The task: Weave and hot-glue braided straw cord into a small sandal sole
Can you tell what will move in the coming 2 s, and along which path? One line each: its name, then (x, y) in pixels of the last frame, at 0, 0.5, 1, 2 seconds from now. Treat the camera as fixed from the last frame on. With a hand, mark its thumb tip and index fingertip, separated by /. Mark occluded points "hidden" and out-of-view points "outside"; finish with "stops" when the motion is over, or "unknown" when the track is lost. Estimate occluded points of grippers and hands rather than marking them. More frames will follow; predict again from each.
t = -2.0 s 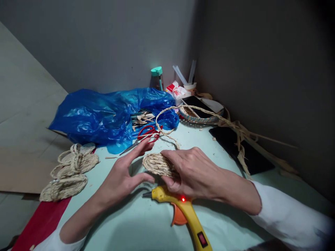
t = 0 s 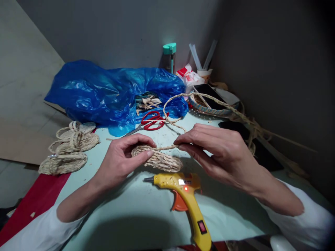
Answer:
woven straw sandal sole: (158, 159) (160, 165) (142, 138) (140, 134)
yellow hot glue gun: (184, 193) (184, 193) (184, 193) (202, 190)
left hand: (153, 151)/(154, 148) (155, 153)/(154, 149) (141, 132)/(136, 128) (140, 130)/(133, 125)
right hand: (184, 149)/(178, 149) (185, 131)/(178, 130) (189, 140)/(190, 116) (215, 232)/(204, 187)

